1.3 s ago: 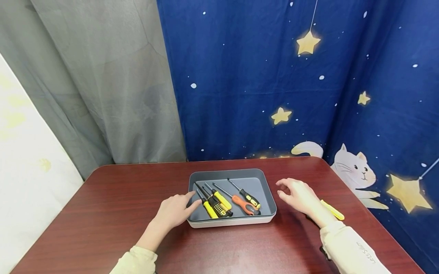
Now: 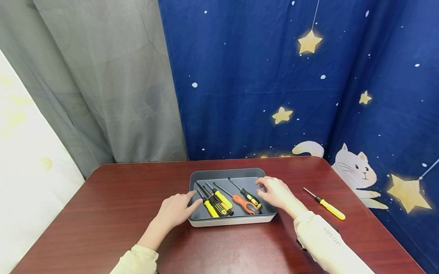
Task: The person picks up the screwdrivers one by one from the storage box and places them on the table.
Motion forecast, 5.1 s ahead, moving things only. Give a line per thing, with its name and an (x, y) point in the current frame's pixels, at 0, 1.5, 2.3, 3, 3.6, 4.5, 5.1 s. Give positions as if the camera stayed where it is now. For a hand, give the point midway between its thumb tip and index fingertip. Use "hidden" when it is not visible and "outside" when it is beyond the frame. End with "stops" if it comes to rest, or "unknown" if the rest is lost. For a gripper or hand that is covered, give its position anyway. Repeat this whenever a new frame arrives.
right hand: (253, 189) (245, 191) (240, 194) (239, 194) (240, 194) (242, 192) (245, 190)

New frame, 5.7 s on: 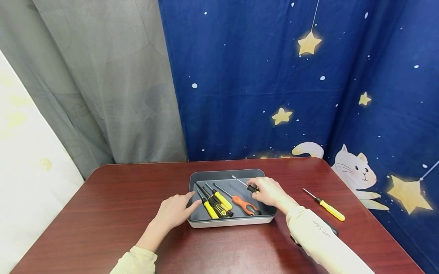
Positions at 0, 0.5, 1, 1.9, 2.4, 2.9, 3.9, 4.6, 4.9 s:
black-handled screwdriver with yellow spots: (252, 190) (254, 190) (258, 190) (265, 191) (269, 193) (274, 195) (284, 200) (294, 208) (298, 210)
right hand: (246, 190) (248, 191) (253, 191) (260, 192) (264, 194) (269, 196) (278, 201) (289, 209) (292, 211)

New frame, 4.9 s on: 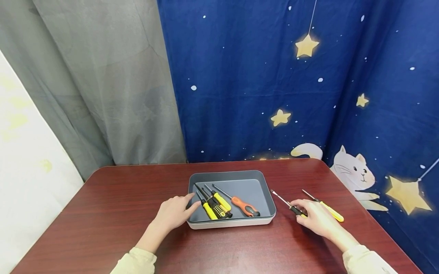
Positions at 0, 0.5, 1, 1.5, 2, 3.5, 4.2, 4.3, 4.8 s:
black-handled screwdriver with yellow spots: (296, 211) (301, 216) (305, 220) (308, 225) (312, 229) (314, 234) stops
right hand: (291, 212) (296, 217) (300, 222) (303, 227) (306, 230) (307, 236) (305, 229) (303, 225) (296, 215)

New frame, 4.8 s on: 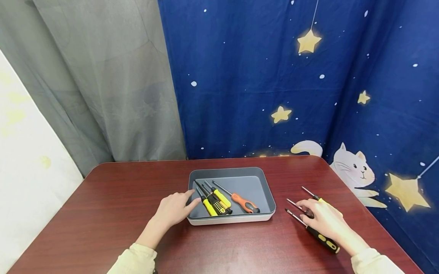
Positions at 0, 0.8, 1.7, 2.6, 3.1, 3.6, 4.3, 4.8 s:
right hand: (295, 213) (285, 204) (273, 198) (264, 195) (260, 195) (256, 195) (250, 196) (247, 196)

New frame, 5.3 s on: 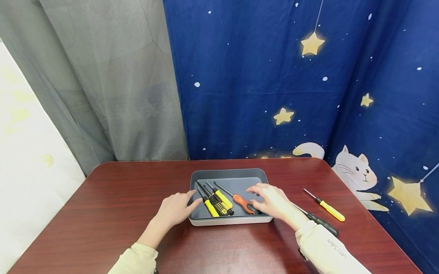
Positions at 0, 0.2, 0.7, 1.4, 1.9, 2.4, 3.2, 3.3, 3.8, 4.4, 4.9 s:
right hand: (245, 198) (243, 198) (240, 199) (234, 200) (234, 201) (232, 202) (232, 202) (232, 202) (233, 201) (234, 199) (236, 196)

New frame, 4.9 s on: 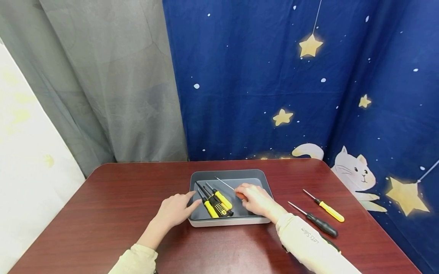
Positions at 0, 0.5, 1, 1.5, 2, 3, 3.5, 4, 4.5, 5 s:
orange-handled screwdriver: (240, 195) (245, 193) (250, 192) (254, 193) (262, 195) (271, 198) (277, 202) (282, 206) (286, 211) (293, 220)
right hand: (235, 197) (241, 195) (245, 195) (250, 196) (257, 197) (268, 201) (273, 204) (278, 209) (282, 214) (290, 223)

